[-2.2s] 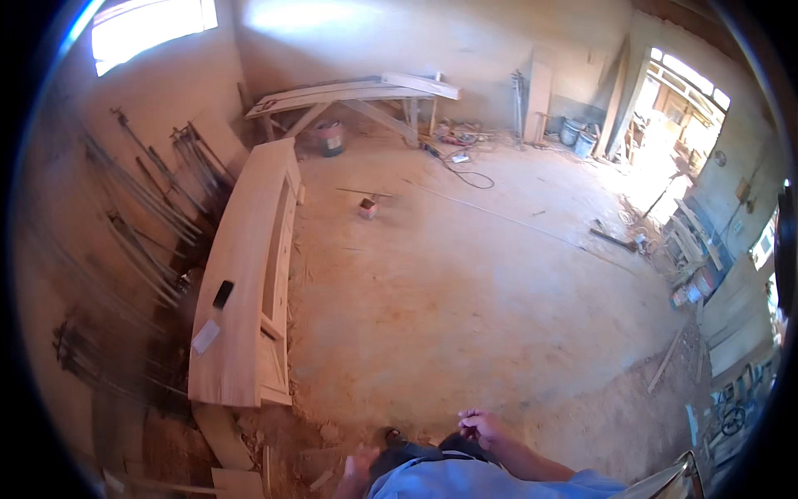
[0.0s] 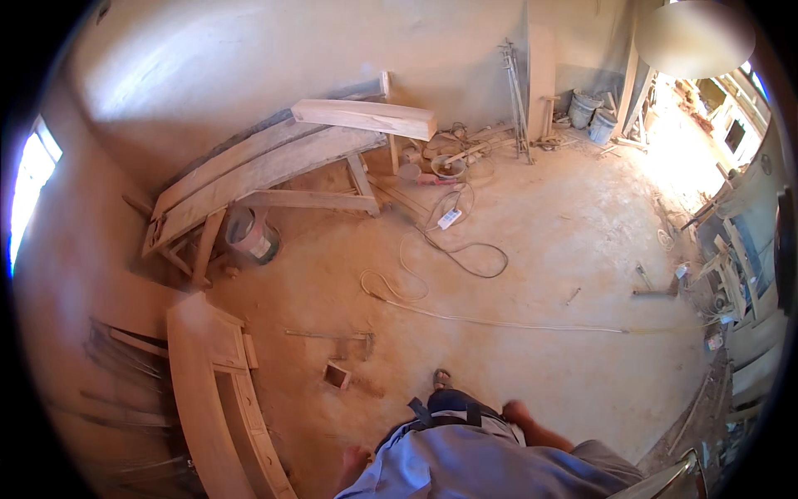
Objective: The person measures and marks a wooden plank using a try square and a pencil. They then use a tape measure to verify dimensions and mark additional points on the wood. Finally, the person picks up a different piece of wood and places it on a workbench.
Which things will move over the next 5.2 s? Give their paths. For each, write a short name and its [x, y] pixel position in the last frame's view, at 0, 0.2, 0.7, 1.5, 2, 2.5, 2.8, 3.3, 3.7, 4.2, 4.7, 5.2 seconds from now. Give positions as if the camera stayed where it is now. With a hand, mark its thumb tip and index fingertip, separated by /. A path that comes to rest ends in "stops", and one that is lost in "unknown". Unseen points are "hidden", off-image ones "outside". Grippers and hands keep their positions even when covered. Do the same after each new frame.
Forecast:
long thick pale wooden beam: [367, 117] [367, 117] [367, 117] [376, 111] [366, 122] [327, 151] [318, 159] [314, 159] [313, 158] [311, 147] stops
left hand: [372, 446]/[366, 437] [351, 431]/[341, 425] [345, 334]/[344, 335] [327, 224]/[322, 231] [329, 187]/[326, 193] [339, 189]/[338, 194] [307, 214]/[303, 222] [300, 218]/[301, 224] [298, 209]/[292, 219] [302, 150]/[292, 151] [289, 186]/[287, 195] [298, 208]/[303, 219]
right hand: [509, 410]/[513, 411] [486, 300]/[485, 299] [451, 251]/[451, 255] [457, 134]/[453, 140] [435, 151]/[432, 156] [379, 208]/[376, 211] [347, 218]/[342, 225] [340, 216]/[336, 227] [320, 175]/[318, 186] [343, 109]/[344, 114] [316, 97]/[318, 94] [314, 100]/[319, 98]

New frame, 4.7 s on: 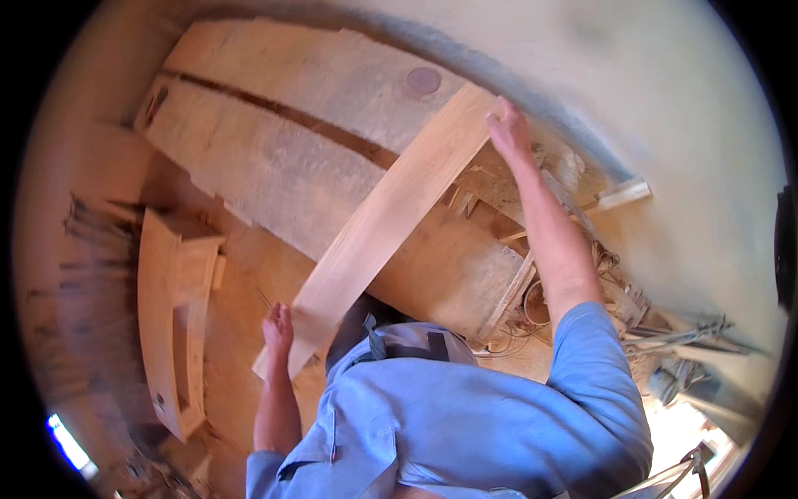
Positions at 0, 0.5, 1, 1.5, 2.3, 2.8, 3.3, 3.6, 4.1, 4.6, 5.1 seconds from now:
long thick pale wooden beam: [380, 225] [379, 237] [347, 247] [297, 251] [241, 269] [337, 254] [297, 263] [246, 257] [243, 248] stops
left hand: [285, 306]/[280, 304] [296, 301]/[297, 308] [281, 272]/[282, 275] [248, 263]/[250, 257] [198, 309]/[205, 310] [177, 296]/[179, 295] [184, 269]/[188, 271] [188, 266]/[189, 267] [230, 287]/[239, 275] [244, 288]/[251, 276] [242, 282]/[249, 270]
right hand: [489, 114]/[503, 99] [487, 98]/[503, 94] [532, 130]/[540, 140] [548, 190]/[549, 189] [569, 231]/[561, 225] [549, 260]/[545, 253] [535, 318]/[540, 304] [555, 303]/[549, 299] [571, 284]/[562, 286] [542, 261]/[529, 267] [538, 265]/[527, 270]

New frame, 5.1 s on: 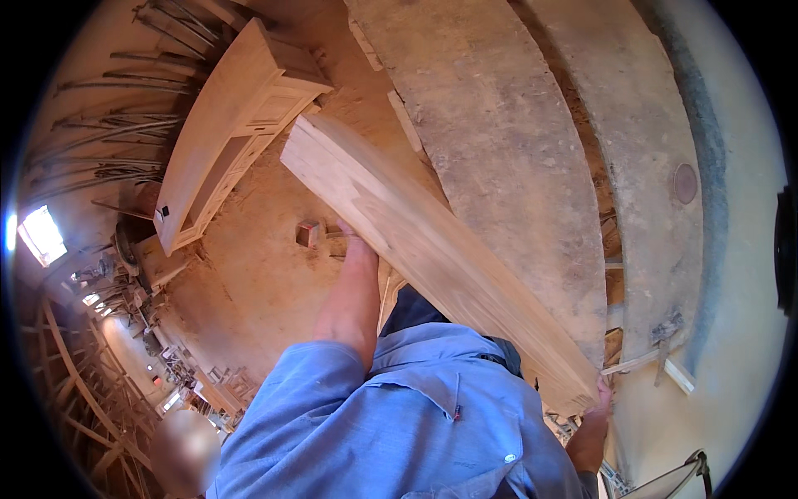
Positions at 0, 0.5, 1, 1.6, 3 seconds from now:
long thick pale wooden beam: [439, 253] [489, 226] [560, 239] [612, 306] outside
left hand: [349, 194]/[365, 182] [399, 141]/[420, 128] [481, 180]/[502, 179] [534, 296]/[556, 274] unknown
right hand: [601, 377]/[591, 370] [590, 416]/[583, 404] [589, 460]/[588, 443] outside/[628, 495] unknown

